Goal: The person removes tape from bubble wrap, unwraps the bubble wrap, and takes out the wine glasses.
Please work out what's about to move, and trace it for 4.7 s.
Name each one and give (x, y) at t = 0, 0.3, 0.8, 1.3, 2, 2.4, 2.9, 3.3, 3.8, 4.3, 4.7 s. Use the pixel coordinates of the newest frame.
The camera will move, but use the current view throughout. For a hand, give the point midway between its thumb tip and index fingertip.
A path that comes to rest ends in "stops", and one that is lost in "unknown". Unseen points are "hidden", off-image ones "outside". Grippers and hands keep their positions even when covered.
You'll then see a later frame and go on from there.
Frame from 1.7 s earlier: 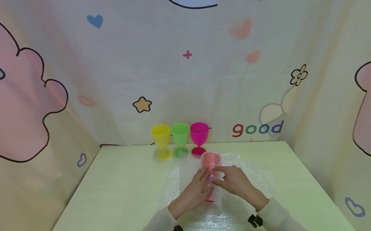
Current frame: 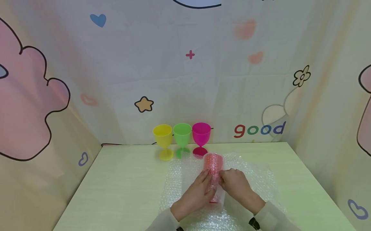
left hand: (214, 176) (212, 176) (214, 179) (216, 184) (225, 181) (225, 181) (223, 181) (221, 181) (220, 182) (224, 175) (225, 175)
right hand: (222, 176) (223, 174) (228, 173) (229, 173) (228, 172) (221, 170) (225, 172) (229, 175) (229, 176) (227, 161) (224, 161)

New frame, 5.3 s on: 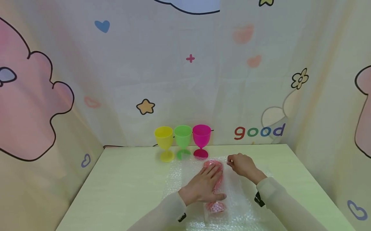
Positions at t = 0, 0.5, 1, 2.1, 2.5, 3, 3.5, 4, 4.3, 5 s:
red plastic wine glass: (215, 182) (215, 182) (214, 181) (210, 181) (209, 182) (209, 182) (210, 183) (209, 183) (207, 183) (202, 182)
right hand: (228, 161) (230, 164) (224, 160) (229, 160) (231, 161) (231, 158) (231, 156) (223, 175) (222, 179) (221, 181)

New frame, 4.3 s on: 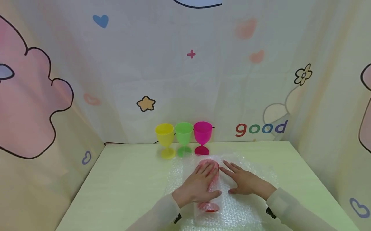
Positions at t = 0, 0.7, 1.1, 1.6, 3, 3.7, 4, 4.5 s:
red plastic wine glass: (209, 181) (203, 180) (199, 181) (189, 180) stops
left hand: (219, 175) (206, 173) (199, 173) unknown

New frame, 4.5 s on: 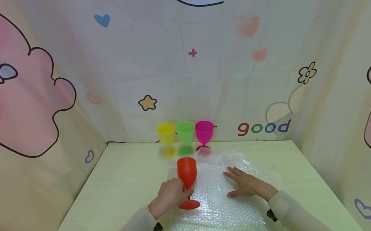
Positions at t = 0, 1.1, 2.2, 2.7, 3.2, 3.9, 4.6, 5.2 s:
red plastic wine glass: (188, 179) (188, 179) (185, 162) (174, 153) (162, 146) (145, 141) (141, 139) (145, 141)
left hand: (190, 188) (191, 190) (188, 176) (180, 167) (170, 159) (157, 152) (152, 148) (154, 148)

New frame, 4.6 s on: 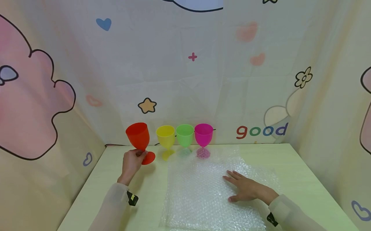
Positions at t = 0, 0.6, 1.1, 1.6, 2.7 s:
red plastic wine glass: (140, 142) (144, 143) (147, 145) stops
left hand: (152, 151) (153, 151) (155, 153) (156, 152) (164, 158)

